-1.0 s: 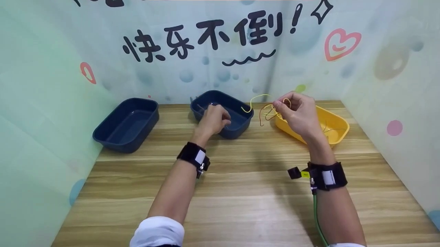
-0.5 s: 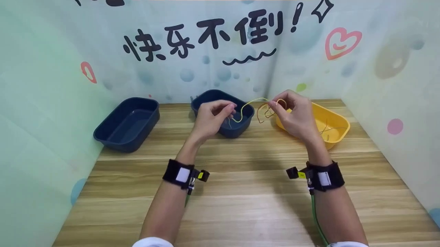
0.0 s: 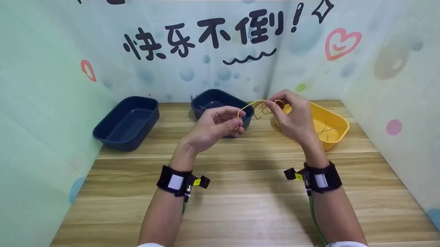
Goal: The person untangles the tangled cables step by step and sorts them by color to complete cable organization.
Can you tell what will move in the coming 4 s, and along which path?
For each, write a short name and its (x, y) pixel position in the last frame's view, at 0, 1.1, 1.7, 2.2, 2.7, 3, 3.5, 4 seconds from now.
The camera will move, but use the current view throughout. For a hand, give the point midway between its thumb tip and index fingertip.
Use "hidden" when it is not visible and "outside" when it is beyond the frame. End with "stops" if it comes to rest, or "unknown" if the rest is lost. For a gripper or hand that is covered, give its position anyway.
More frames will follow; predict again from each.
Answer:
yellow cable: (254, 102) (242, 107) (239, 107) (239, 103) (238, 104) (240, 108) (242, 111) (219, 109)
tangled bunch of red and yellow cables: (267, 109) (265, 116) (264, 117) (269, 113) (272, 110) (277, 106) (283, 104) (289, 103)
left hand: (239, 114) (209, 98) (203, 97) (203, 97) (198, 98) (199, 110) (201, 116) (188, 101)
right hand: (268, 98) (264, 109) (265, 110) (271, 102) (272, 98) (277, 94) (285, 89) (290, 86)

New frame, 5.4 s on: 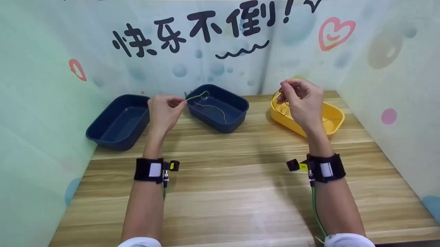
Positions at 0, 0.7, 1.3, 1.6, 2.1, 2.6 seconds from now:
yellow cable: (201, 95) (210, 102) (215, 101) (216, 102) (221, 105) (215, 101)
tangled bunch of red and yellow cables: (282, 97) (272, 101) (268, 102) (268, 102) (266, 107) hidden
left hand: (185, 95) (200, 99) (205, 101) (208, 100) (217, 102) unknown
right hand: (281, 82) (271, 88) (266, 92) (267, 92) (263, 96) unknown

